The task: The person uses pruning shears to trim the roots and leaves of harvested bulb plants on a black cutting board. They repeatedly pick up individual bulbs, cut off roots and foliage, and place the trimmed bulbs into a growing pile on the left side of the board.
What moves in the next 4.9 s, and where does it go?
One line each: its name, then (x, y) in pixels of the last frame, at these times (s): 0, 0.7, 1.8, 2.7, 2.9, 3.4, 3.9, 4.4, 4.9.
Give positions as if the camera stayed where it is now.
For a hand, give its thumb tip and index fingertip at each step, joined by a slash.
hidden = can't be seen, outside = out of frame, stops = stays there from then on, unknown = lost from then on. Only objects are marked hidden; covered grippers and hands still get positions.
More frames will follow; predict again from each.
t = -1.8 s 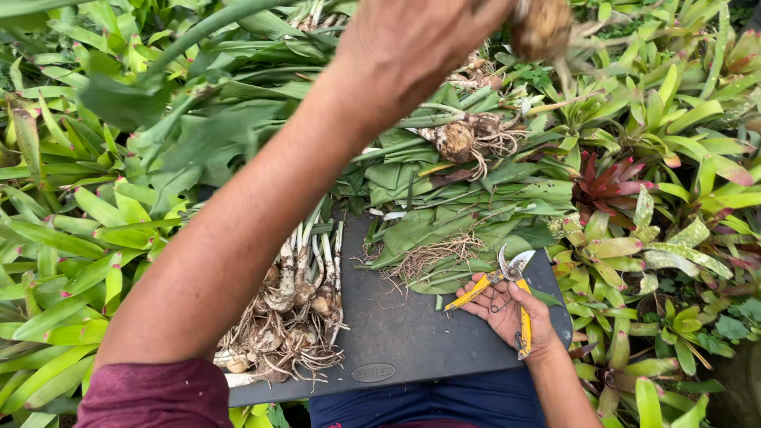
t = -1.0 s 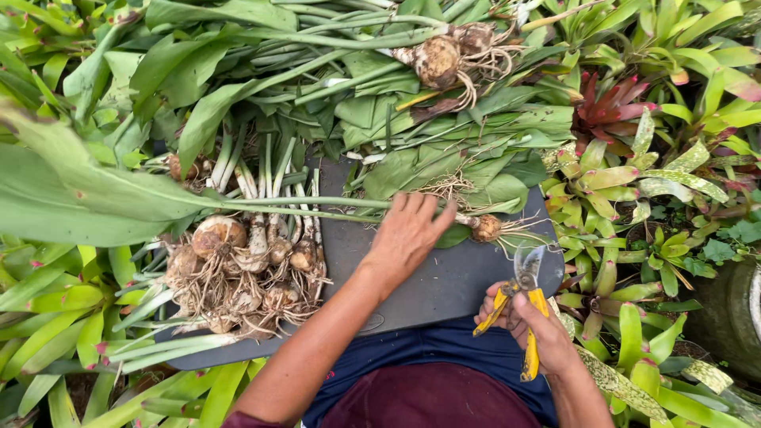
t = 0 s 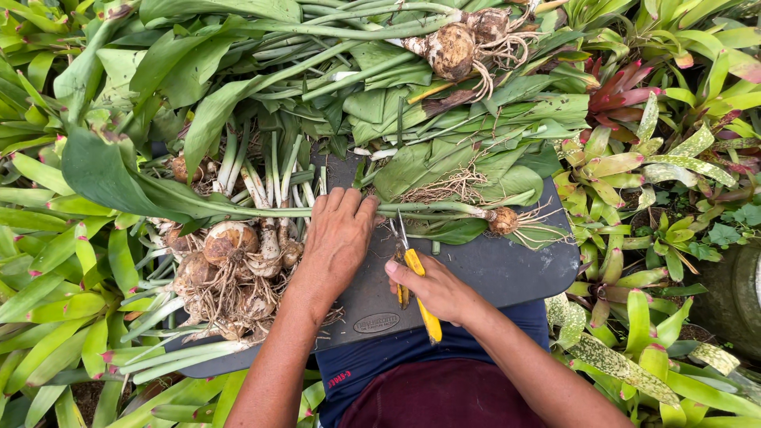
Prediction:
yellow-handled pruning shears: (409, 259) (402, 252) (399, 255) (395, 254) (396, 256) (408, 261) (422, 219) (446, 240) (467, 251)
cut stalk with broad dark green leaves: hidden hidden hidden hidden hidden (140, 193) (141, 191) (143, 178) (149, 179)
left hand: (382, 223)/(374, 207) (380, 229)/(372, 215) (370, 229)/(372, 214) (368, 229)/(369, 215) (369, 228)/(368, 215) (368, 229)/(367, 224) (366, 241)/(373, 231) (365, 251)/(370, 236) (366, 253)/(368, 238)
right hand: (387, 262)/(394, 288) (381, 250)/(382, 283) (380, 254)/(384, 286) (377, 256)/(382, 290) (377, 258)/(384, 293) (394, 265)/(405, 289) (409, 226)/(400, 249) (433, 258)/(417, 265) (461, 263)/(437, 267)

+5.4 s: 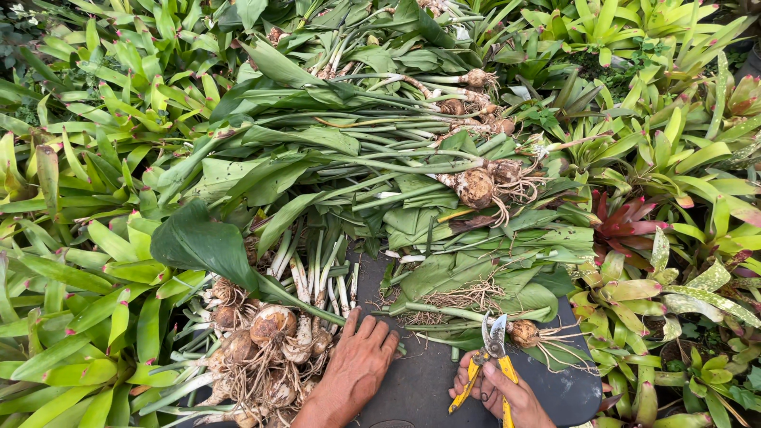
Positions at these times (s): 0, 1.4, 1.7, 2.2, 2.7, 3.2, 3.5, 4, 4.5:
yellow-handled pruning shears: (493, 355) (498, 362) (469, 337) (423, 358) (524, 387) (577, 334) (529, 354) (475, 328) (468, 323)
cut stalk with broad dark green leaves: (224, 258) (272, 282) (290, 290) (297, 302) (374, 328) (454, 280) (461, 284) (442, 283) (441, 287)
left hand: (393, 349)/(394, 337) (438, 367)/(446, 357) (478, 392)/(484, 378) outside (370, 334)/(407, 317) (429, 282)/(434, 286) (463, 293)/(432, 279) (422, 292)/(418, 288) (422, 297)/(423, 291)
right hand: (487, 367)/(460, 364) (487, 372)/(464, 365) (463, 406)/(463, 390) (430, 391)/(399, 381) outside/(497, 412) (592, 332)/(534, 331) (525, 353)/(498, 364) (457, 331)/(464, 365) (451, 321)/(459, 357)

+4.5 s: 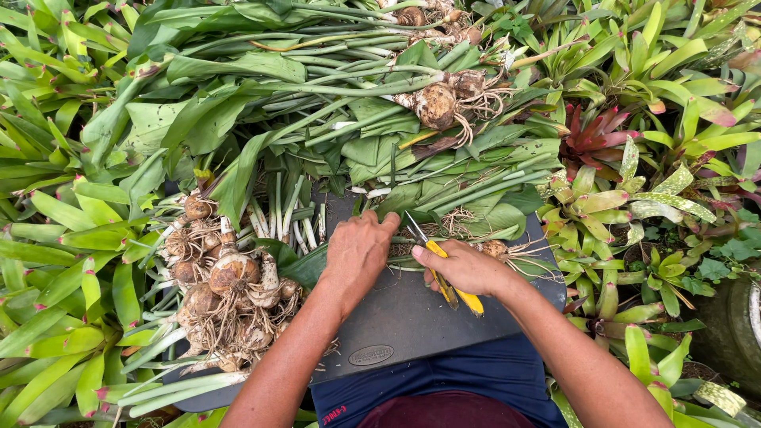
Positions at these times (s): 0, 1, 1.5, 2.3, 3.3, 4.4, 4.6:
yellow-handled pruning shears: (433, 250) (464, 254) (541, 239) (525, 224) (561, 236) (538, 273) (536, 274)
small round bulb with green stalk: (492, 251) (492, 251) (492, 251) (492, 251) (471, 256) (465, 318) (475, 323)
cut stalk with broad dark green leaves: (404, 218) (391, 192) (362, 119) (489, 192) (471, 219) stops
left hand: (386, 230)/(388, 223) (388, 198)/(378, 201) (419, 115)/(387, 92) (470, 216)/(488, 178) (451, 245)/(457, 240) (454, 328)/(424, 309) (476, 346)/(440, 319)
right hand: (415, 249)/(426, 283) (445, 257)/(449, 274) (525, 240)/(511, 234) (510, 229)/(520, 248) (537, 232)/(546, 249) (530, 275)/(511, 268) (522, 276)/(506, 269)

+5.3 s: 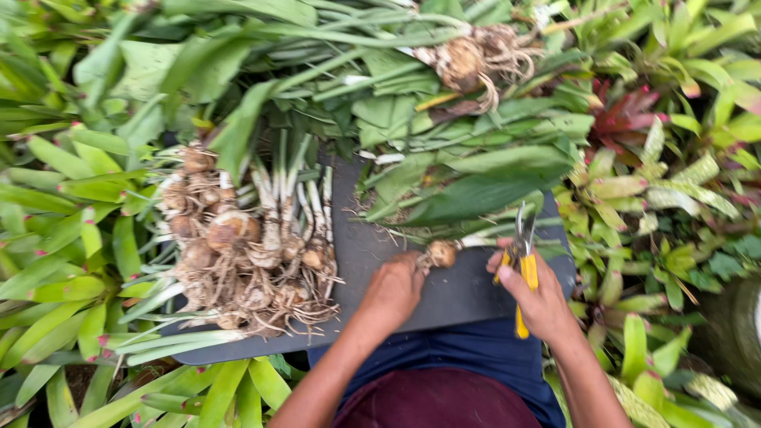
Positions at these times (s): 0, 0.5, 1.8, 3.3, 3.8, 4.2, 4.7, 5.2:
yellow-handled pruning shears: (524, 259) (458, 275) (419, 306) (464, 300) (557, 278) (566, 273) (513, 272) (511, 270)
small round bulb with green stalk: (441, 253) (433, 256) (430, 259) (423, 258) (440, 252) (403, 307) (330, 290) (330, 232)
left hand: (423, 272)/(422, 268) (399, 282)/(400, 275) (391, 287)/(387, 295) (449, 289)/(452, 277) (431, 273)/(436, 248) (405, 316)/(403, 293) (333, 293)/(331, 287) (361, 257)/(342, 255)
right hand: (508, 266)/(500, 248) (441, 292)/(447, 278) (401, 318)/(427, 343) (467, 321)/(451, 333) (554, 287)/(522, 278) (564, 285)/(524, 276) (518, 283)/(483, 279) (514, 283)/(481, 279)

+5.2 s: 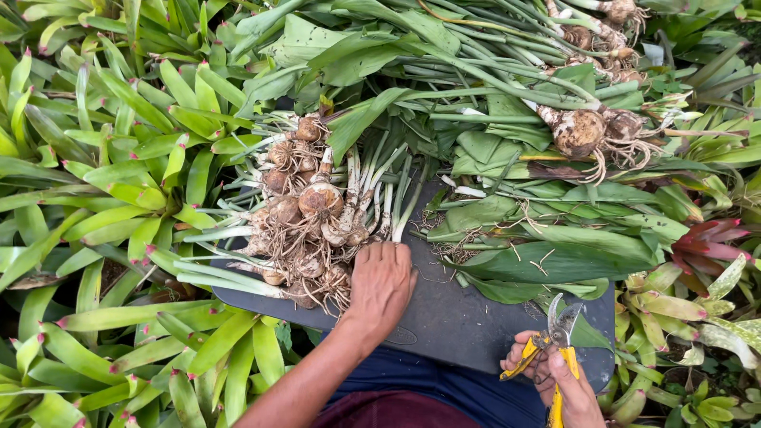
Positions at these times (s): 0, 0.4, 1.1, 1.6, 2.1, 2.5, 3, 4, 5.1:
yellow-handled pruning shears: (556, 342) (547, 331) (583, 318) (588, 318) (590, 319) (590, 320) (608, 334) (521, 351) (485, 295)
small round bulb with green stalk: (396, 237) (400, 227) (399, 255) stops
cut stalk with broad dark green leaves: (556, 259) (556, 259) (581, 256) (626, 264) stops
brown bulb with several green stalks: (621, 125) (621, 125) (621, 125) (621, 125) (615, 125) (661, 152) (637, 271) (578, 307) (586, 308)
left hand: (415, 270)/(399, 262) (407, 265)/(405, 243) (489, 280)/(536, 274) (544, 221)/(554, 208) (530, 79)/(532, 82) (564, 31)/(608, 33) (584, 187)/(570, 190) (462, 251)/(466, 246) (476, 255)/(465, 254)
right hand: (556, 356)/(520, 338) (549, 342)/(513, 328) (591, 323)/(543, 313) (600, 325)/(546, 314) (604, 326)/(547, 313) (604, 326)/(546, 313) (619, 346)/(563, 321) (520, 355)/(493, 347) (470, 284)/(453, 310)

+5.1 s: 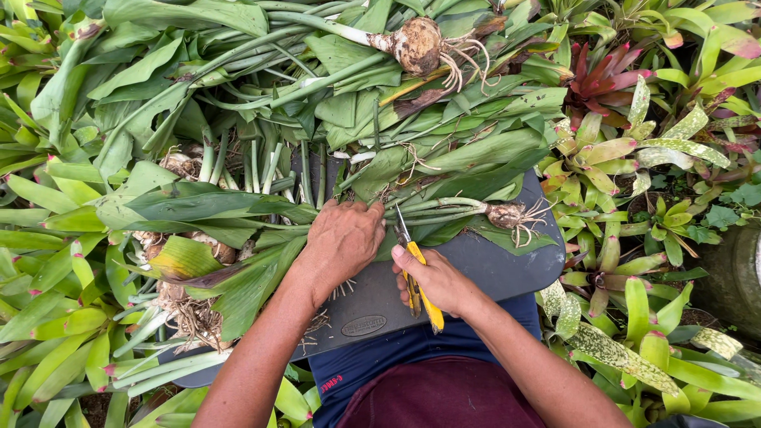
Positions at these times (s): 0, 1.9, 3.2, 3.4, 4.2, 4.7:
yellow-handled pruning shears: (413, 251) (443, 252) (479, 209) (483, 201) (461, 154) (439, 280)
brown bulb with several green stalks: (503, 214) (508, 216) (483, 239) (479, 243) (409, 234) (349, 190)
bunch of cut green leaves: hidden hidden (453, 172) (463, 171) (476, 144) (476, 144)
right hand: (391, 250)/(393, 279) (435, 258)/(423, 279) (472, 229)/(473, 200) (470, 222)/(469, 201) (431, 177)/(429, 170) (425, 292)/(415, 289)

